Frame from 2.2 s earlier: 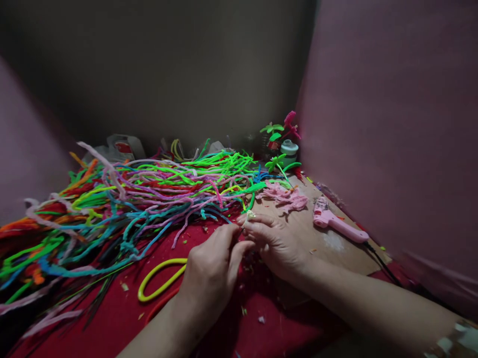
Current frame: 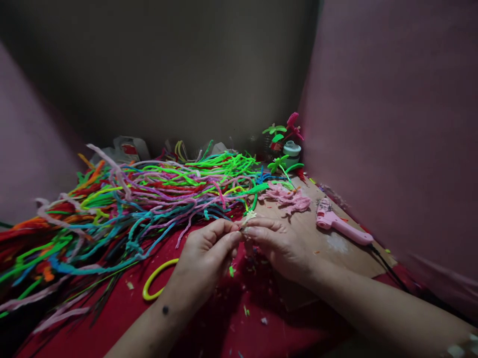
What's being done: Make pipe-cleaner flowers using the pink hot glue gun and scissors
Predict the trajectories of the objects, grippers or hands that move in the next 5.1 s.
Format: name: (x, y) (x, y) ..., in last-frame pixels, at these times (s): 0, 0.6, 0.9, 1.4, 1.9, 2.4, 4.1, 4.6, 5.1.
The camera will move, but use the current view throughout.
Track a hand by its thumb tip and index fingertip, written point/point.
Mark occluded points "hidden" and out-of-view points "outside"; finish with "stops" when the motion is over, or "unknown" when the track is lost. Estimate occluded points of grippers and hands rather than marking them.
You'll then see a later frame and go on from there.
wire flower stem with pale yellow stamens: (246, 221) (252, 220) (248, 219) (253, 219) (252, 226) (250, 222) (260, 243) (261, 238) (267, 232)
scissors with red and yellow handles: (168, 277) (168, 277) (168, 277) (168, 277) (168, 277) (168, 277) hidden hidden (251, 274)
left hand: (246, 232)/(243, 242) (251, 240)/(250, 245) (247, 234)/(246, 252) (248, 241)/(249, 244) (251, 238)/(250, 255) (251, 232)/(251, 244) unknown
right hand: (247, 233)/(242, 229) (250, 231)/(247, 227) (248, 231)/(247, 234) (248, 229)/(244, 229) (249, 236)/(244, 234) (253, 227)/(257, 242) (285, 224)/(277, 236) (283, 228)/(279, 236) (283, 228)/(281, 234)

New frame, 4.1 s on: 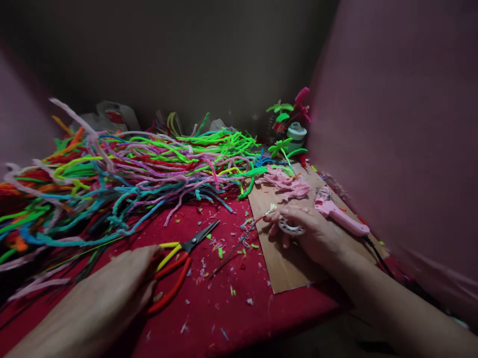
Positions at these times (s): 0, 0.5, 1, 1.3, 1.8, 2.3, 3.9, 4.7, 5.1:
wire flower stem with pale yellow stamens: (250, 228) (252, 223) (258, 217) (260, 216) (264, 217) (267, 218) (258, 233) (265, 218) (262, 221)
scissors with red and yellow handles: hidden hidden (235, 262) (246, 253) (242, 254) hidden (202, 225) (182, 242) (182, 242)
white plastic thread spool: (291, 227) (288, 227) (289, 226) (291, 226) (294, 223) (294, 224) (299, 227) (315, 241) (314, 246)
right hand: (279, 210)/(269, 222) (276, 214)/(271, 222) (276, 214)/(274, 220) (278, 214)/(276, 222) (281, 211)/(279, 219) (287, 212)/(286, 217) (291, 216)/(291, 221) (285, 243)/(283, 253) (282, 246)/(280, 255)

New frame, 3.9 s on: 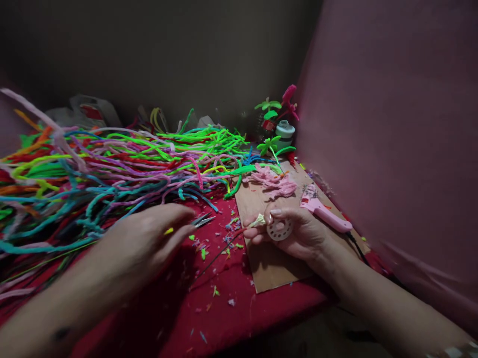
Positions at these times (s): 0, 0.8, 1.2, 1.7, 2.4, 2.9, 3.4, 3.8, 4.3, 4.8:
wire flower stem with pale yellow stamens: (240, 234) (247, 218) (244, 222) (237, 206) (248, 210) (258, 214) (258, 214) (258, 214) (241, 221) (241, 209)
scissors with red and yellow handles: (183, 227) (158, 243) stops
white plastic thread spool: (279, 228) (291, 241) (291, 246) (279, 228) (276, 230) (274, 235) (265, 230) (267, 237) (268, 243) (272, 244)
left hand: (195, 228)/(194, 224) (231, 237)/(243, 235) (245, 234)/(246, 246) (238, 215)/(239, 225) (260, 229)/(263, 218) (256, 245)/(267, 232) (255, 233)/(254, 245) (270, 257)/(263, 283) (228, 224)/(228, 230) (239, 216)/(238, 221)
right hand: (274, 216)/(273, 222) (265, 244)/(262, 254) (263, 247)/(260, 257) (272, 220)/(268, 230) (278, 213)/(259, 225) (272, 216)/(266, 244) (264, 236)/(260, 224) (276, 236)/(271, 228) (252, 267)/(258, 238) (247, 208)/(243, 204)

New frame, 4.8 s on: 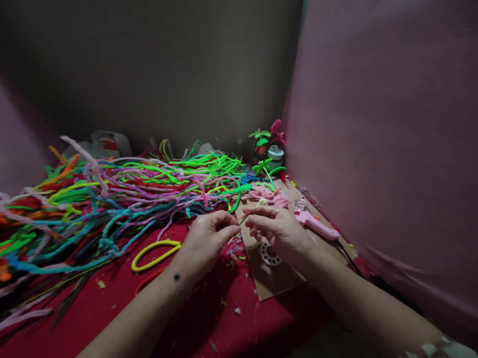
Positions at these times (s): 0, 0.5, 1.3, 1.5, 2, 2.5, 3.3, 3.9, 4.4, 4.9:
wire flower stem with pale yellow stamens: (243, 219) (243, 216) (213, 205) (214, 207) (232, 217) (221, 206) (212, 201) (166, 191) (180, 193) (182, 194)
pink hot glue gun: (312, 222) (312, 222) (312, 222) (312, 222) (312, 222) (307, 219) (324, 201) (256, 195) (251, 205) hidden
pink pipe-cleaner petal: hidden hidden (275, 199) (276, 199) (248, 212) (240, 199) (231, 192) (193, 179) (205, 184) (207, 186)
left hand: (242, 226)/(240, 232) (238, 226)/(243, 217) (230, 210)/(223, 214) (230, 213)/(228, 216) (249, 228)/(245, 233) (240, 218)/(234, 222) (232, 210)/(228, 210) (197, 192)/(193, 195) (206, 197)/(205, 200) (207, 199)/(207, 202)
right hand: (248, 219)/(244, 216) (238, 221)/(236, 229) (282, 195)/(276, 197) (275, 189)/(271, 192) (254, 206)/(252, 204) (314, 225)/(309, 205) (317, 214)/(314, 210) (255, 208)/(246, 212) (248, 219)/(241, 219) unknown

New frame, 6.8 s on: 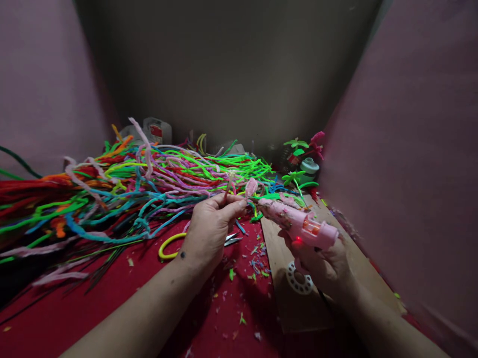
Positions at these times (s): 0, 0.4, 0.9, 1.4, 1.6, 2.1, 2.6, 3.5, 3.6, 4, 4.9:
wire flower stem with pale yellow stamens: (227, 192) (226, 192) (236, 195) (242, 201) (245, 206) (251, 200) (268, 210) (275, 215) (275, 215) (276, 217) (280, 222)
pink hot glue gun: hidden (330, 230) (342, 247) (351, 252) (356, 255) stops
pink pipe-cleaner petal: (251, 188) (254, 184) (260, 190) (269, 195) (273, 202) (289, 201) (296, 203) (299, 206) (299, 206) (299, 208) (305, 215)
left hand: (250, 202)/(245, 203) (251, 202)/(243, 200) (258, 208)/(247, 208) (268, 216)/(256, 217) (272, 220)/(260, 223) (256, 204)/(261, 217) (271, 221)/(272, 218) (276, 228)/(272, 228) (276, 229)/(272, 230) (278, 232)/(274, 236) (281, 228)/(275, 242)

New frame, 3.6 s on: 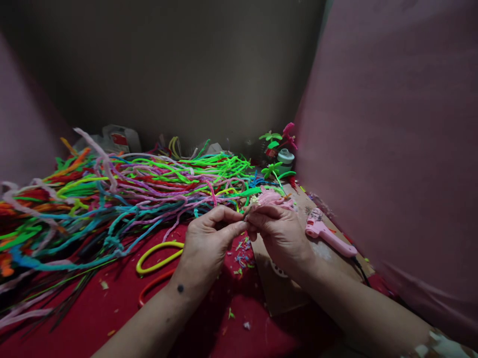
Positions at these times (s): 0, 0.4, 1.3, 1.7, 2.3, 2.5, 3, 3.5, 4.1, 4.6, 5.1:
wire flower stem with pale yellow stamens: (247, 211) (248, 213) (252, 216) (231, 200) (220, 201) (220, 201) (226, 209) (247, 221) (231, 205) (225, 204) (207, 196)
pink hot glue gun: (326, 233) (326, 233) (326, 233) (326, 233) (326, 233) (326, 233) (326, 233) (326, 233) (317, 227) (328, 220) (279, 213)
pink pipe-cleaner petal: (267, 198) (269, 200) (275, 206) (248, 184) (232, 180) (234, 180) (235, 185) (261, 201) (247, 184) (240, 181) (223, 172)
pink pipe-cleaner petal: hidden hidden hidden hidden (281, 206) (276, 204) (261, 211) (262, 226) (268, 208) (251, 198) (203, 183)
left hand: (250, 224)/(246, 225) (252, 226)/(248, 231) (254, 222)/(250, 237) (236, 205)/(236, 220) (230, 202)/(227, 208) (231, 202)/(229, 208) (233, 210)/(234, 212) (254, 221)/(255, 229) (244, 209)/(242, 217) (236, 203)/(232, 212) (219, 195)/(220, 206)
right hand: (247, 215)/(250, 219) (245, 218)/(249, 221) (250, 222)/(254, 224) (260, 211)/(256, 200) unknown

